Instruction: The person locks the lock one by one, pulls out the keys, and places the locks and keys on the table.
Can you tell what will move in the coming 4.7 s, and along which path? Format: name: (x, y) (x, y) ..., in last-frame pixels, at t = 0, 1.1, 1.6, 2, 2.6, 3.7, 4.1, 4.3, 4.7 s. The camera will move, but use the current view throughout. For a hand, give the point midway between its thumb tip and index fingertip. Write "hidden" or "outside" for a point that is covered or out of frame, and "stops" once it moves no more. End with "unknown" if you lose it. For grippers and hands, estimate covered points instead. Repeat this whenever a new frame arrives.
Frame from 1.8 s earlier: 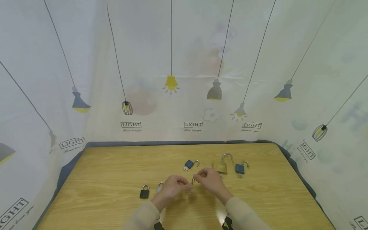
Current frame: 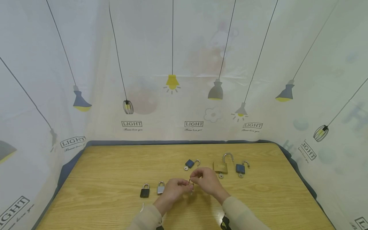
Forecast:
small brass padlock: (191, 186) (191, 186) (186, 181) (183, 181) stops
small silver key: (191, 191) hidden hidden hidden (185, 187) stops
left hand: (193, 183) (194, 184) (191, 185) (191, 184) (187, 177) stops
right hand: (192, 175) (193, 178) (191, 181) (189, 178) (192, 182) (186, 183) stops

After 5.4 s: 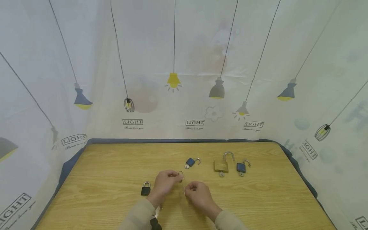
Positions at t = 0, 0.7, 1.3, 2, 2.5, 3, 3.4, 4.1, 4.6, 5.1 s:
small brass padlock: (181, 177) (176, 181) (176, 187) (176, 188) (175, 189) (175, 189) (175, 189) (175, 189) (175, 189) hidden
small silver key: (185, 190) (185, 192) (185, 195) (183, 197) (178, 198) (176, 200) stops
left hand: (183, 173) (177, 178) (177, 186) (175, 185) (173, 178) (171, 177) (170, 177) (174, 174) (184, 169) (188, 164)
right hand: (186, 188) (187, 190) (187, 193) (185, 196) (180, 197) (179, 197) (179, 197) (190, 186) (207, 179) (213, 180)

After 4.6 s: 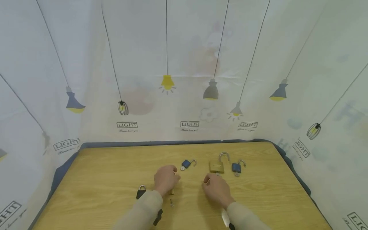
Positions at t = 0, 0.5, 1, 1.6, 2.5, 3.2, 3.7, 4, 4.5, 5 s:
blue padlock: (186, 164) (186, 164) (187, 163) (187, 166) (184, 179) (189, 183) stops
silver round-headed key: (182, 169) (182, 169) hidden hidden hidden (189, 192) stops
left hand: (179, 171) (183, 165) (185, 164) (184, 168) (186, 178) (190, 182) stops
right hand: (203, 181) (208, 181) (207, 181) (205, 183) (200, 170) (192, 169) (190, 171) stops

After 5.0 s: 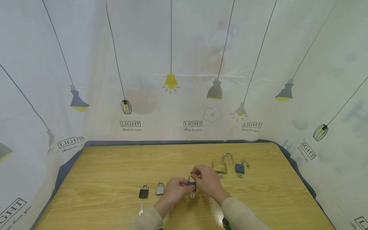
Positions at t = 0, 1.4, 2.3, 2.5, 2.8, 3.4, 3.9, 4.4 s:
right hand: (191, 173) (192, 179) (196, 187) (193, 190) (190, 188) stops

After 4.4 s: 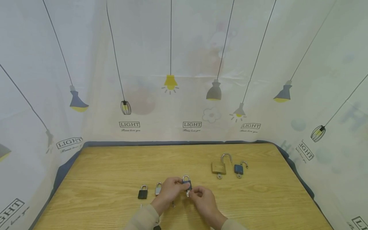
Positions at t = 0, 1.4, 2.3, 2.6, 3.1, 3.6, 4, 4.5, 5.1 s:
silver round-headed key: (188, 193) (188, 193) (190, 194) (191, 194) (193, 193) (193, 196) (193, 198) (193, 201) (192, 202)
right hand: (189, 189) (188, 189) (191, 191) (192, 190) (194, 190) (194, 194) (194, 197) (194, 198) (193, 200)

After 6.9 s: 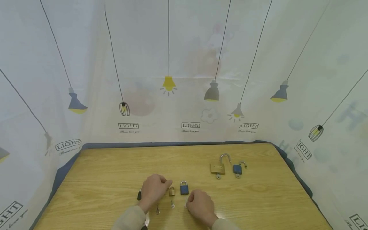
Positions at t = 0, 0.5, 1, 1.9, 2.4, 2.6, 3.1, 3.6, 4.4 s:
large brass padlock with key: (217, 169) (217, 169) (217, 169) (217, 168) (216, 167) (216, 167) (213, 170) (198, 177) (195, 182)
left hand: (172, 180) (174, 179) (179, 178) (188, 178) (186, 179) (185, 179) (184, 177) (186, 167) (200, 158)
right hand: (189, 200) (197, 191) (218, 172) (216, 168) (217, 165) (217, 164) (213, 166) (198, 173) (191, 177)

